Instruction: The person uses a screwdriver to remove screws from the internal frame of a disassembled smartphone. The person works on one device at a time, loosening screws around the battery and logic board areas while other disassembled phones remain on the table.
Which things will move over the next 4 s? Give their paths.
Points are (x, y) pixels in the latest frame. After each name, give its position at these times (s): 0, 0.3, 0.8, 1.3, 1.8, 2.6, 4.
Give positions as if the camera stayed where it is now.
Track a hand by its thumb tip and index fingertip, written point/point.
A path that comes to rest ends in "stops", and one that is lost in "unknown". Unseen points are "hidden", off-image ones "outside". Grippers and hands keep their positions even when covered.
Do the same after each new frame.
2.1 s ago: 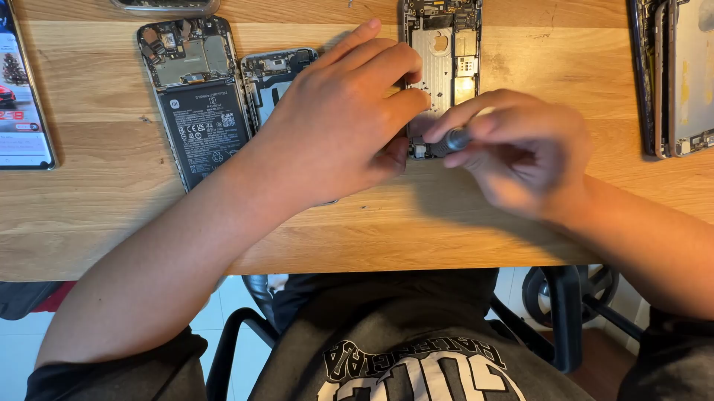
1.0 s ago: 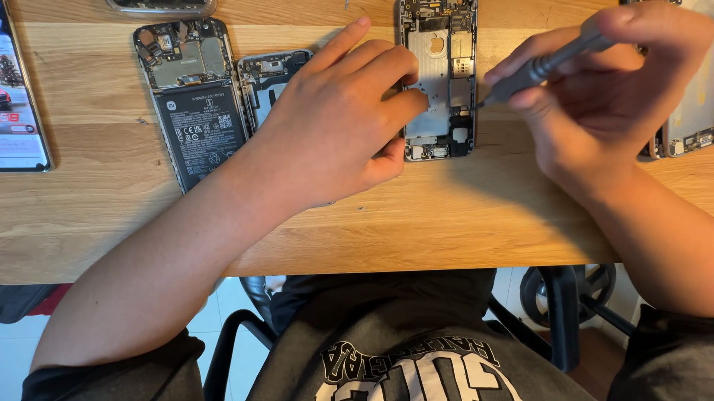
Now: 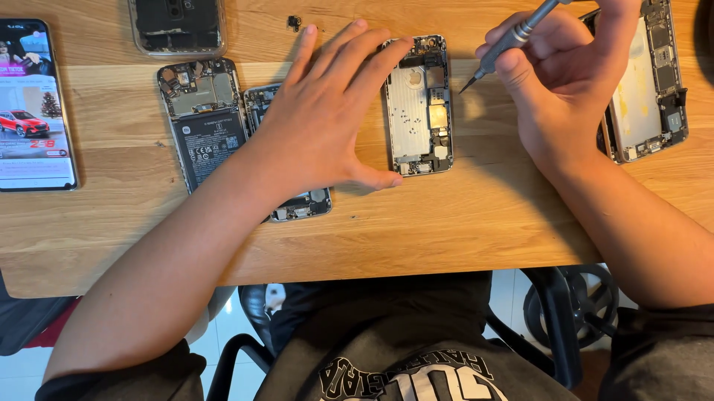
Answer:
gray metal precision screwdriver: (519, 33) (534, 2) (491, 25) (482, 32) (483, 39) (477, 42) (511, 7)
small opened iPhone chassis with Apple logo cutout: (418, 106) (426, 121) (425, 128) stops
left hand: (399, 187)/(405, 41) (402, 196)/(405, 66) (400, 182)/(401, 98) (376, 100)/(386, 101) (355, 79)/(386, 91) (376, 86)/(391, 90) (396, 123)/(396, 100)
right hand: (506, 56)/outside (520, 22)/outside (477, 40)/outside (470, 47)/outside (489, 37)/(531, 11) (490, 44)/(512, 19) (498, 31)/outside

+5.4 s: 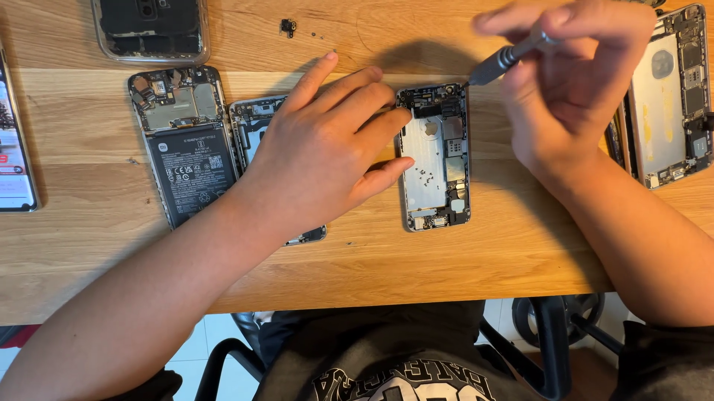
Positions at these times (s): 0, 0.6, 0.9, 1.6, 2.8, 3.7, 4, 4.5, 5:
gray metal precision screwdriver: (509, 57) (506, 58) (508, 52) (511, 44) (512, 60) (509, 47) (502, 63) (532, 36) (517, 79)
left hand: (405, 160)/(402, 121) (404, 160)/(404, 119) (405, 160)/(404, 119) (406, 162)/(403, 120) (404, 159)/(401, 122) (404, 160)/(401, 121) (403, 159)/(401, 121) (405, 159)/(402, 119) (414, 170)/(388, 92)
right hand: (520, 63)/(559, 33) (523, 60)/(555, 36) (518, 60)/(554, 22) (494, 62)/(552, 9) (484, 75)/(575, 42) (513, 54)/(552, 20) (509, 64)/(547, 38) (518, 47)/outside (502, 97)/(573, 48)

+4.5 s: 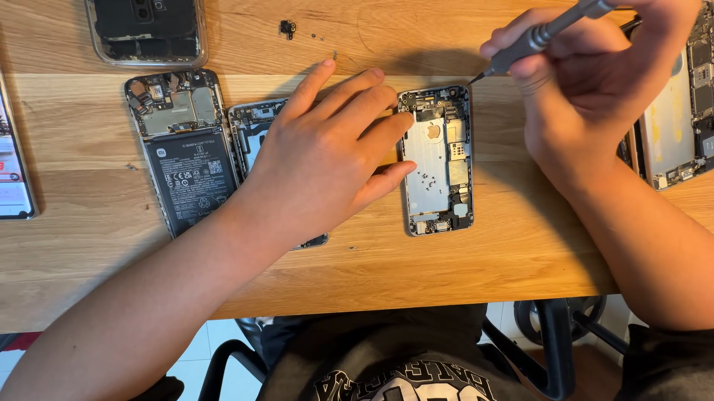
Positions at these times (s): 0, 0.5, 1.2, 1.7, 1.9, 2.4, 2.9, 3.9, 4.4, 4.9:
gray metal precision screwdriver: (538, 38) (523, 83) (517, 101) (505, 104) (490, 115) (481, 132) (516, 173) (513, 180) (513, 179) (526, 142)
left hand: (407, 163)/(404, 123) (416, 175)/(389, 95) (414, 181)/(391, 96) (416, 174)/(392, 99) (413, 178)/(394, 101) (409, 198)/(402, 162) (444, 212)/(438, 186) (440, 203)/(439, 190) (439, 200)/(441, 188) (394, 207)/(419, 194)
right hand: (523, 49)/outside (508, 102)/(582, 52) (503, 120)/(568, 78) (485, 115)/(559, 81) (477, 138)/(540, 83) (472, 151)/(521, 109) (512, 176)/(590, 158) (505, 187)/(583, 168) (503, 189)/(587, 159) (514, 131)/(614, 109)

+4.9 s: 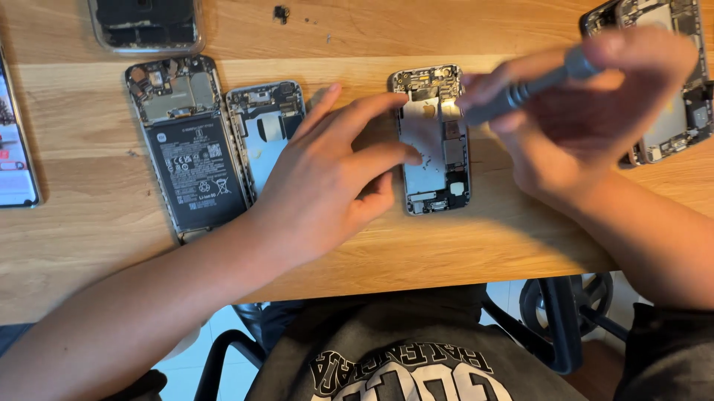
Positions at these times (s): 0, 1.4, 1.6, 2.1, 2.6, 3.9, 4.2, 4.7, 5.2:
gray metal precision screwdriver: (517, 95) (456, 40) (455, 41) (458, 48) (455, 61) (475, 85) (456, 110) (465, 104) (478, 106)
left hand: (393, 181)/(416, 166) (400, 184)/(399, 162) (400, 184)/(402, 158) (401, 179)/(395, 164) (399, 180)/(396, 160) (396, 180)/(399, 165) (390, 168)/(397, 158) (396, 167)/(392, 151) (418, 166)/(414, 152)
right hand: (506, 90)/(597, 46) (446, 54)/(493, 11) (445, 55)/(490, 10) (467, 55)/(507, 12) (445, 111)/(490, 30) (462, 109)/(523, 44) (450, 132)/(505, 80) (452, 126)/(519, 70) (469, 133)/(536, 71)

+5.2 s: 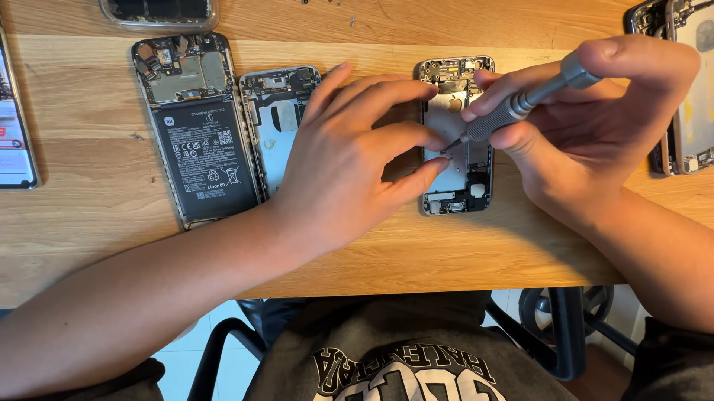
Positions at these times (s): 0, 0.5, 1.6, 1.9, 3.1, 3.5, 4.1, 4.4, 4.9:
gray metal precision screwdriver: (519, 105) (533, 111) (530, 120) (554, 136) (487, 219) (486, 226) (485, 224) (486, 225) (483, 240)
left hand: (441, 166)/(438, 151) (441, 166)/(439, 156) (448, 171)/(444, 163) (439, 207)/(437, 176) (420, 218)/(415, 208) (424, 216)/(418, 209) stops
right hand: (504, 134)/(594, 70) (516, 142)/(613, 72) (512, 153)/(609, 85) (534, 153)/(654, 101) (496, 224)/(512, 218) (493, 253)/(508, 235) (483, 245)/(509, 229) (480, 250)/(505, 235) (504, 256)/(497, 255)

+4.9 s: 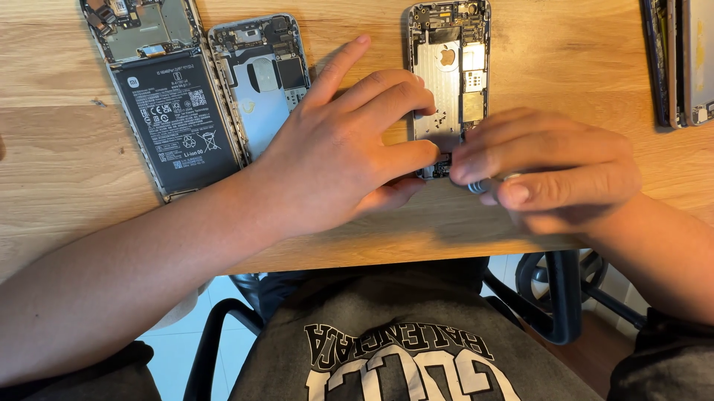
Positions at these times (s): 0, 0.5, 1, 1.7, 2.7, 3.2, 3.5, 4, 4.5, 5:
gray metal precision screwdriver: (480, 185) (485, 182) (487, 187) (481, 171) (521, 107) (544, 89) (539, 89) (532, 94) (529, 109) (512, 125)
small opened iPhone chassis with Apple logo cutout: (448, 89) (449, 88) (450, 87) (448, 88) (450, 87) (448, 78) stops
left hand: (414, 172)/(414, 161) (414, 182)/(415, 160) (416, 182)/(416, 161) (406, 165)/(414, 163) (418, 171)/(418, 162) (418, 162)/(421, 150) (432, 169)/(437, 140) (448, 167)/(437, 164) (442, 172)/(445, 165) (422, 192)/(415, 133)
right hand: (502, 200)/(495, 197) (499, 212)/(509, 197) (486, 211)/(507, 200) (480, 189)/(499, 182) (509, 130)/(572, 82) (527, 116)/(624, 49) (532, 118)/(613, 35) (524, 124)/(602, 39) (518, 140)/(613, 71) (512, 153)/(588, 93)

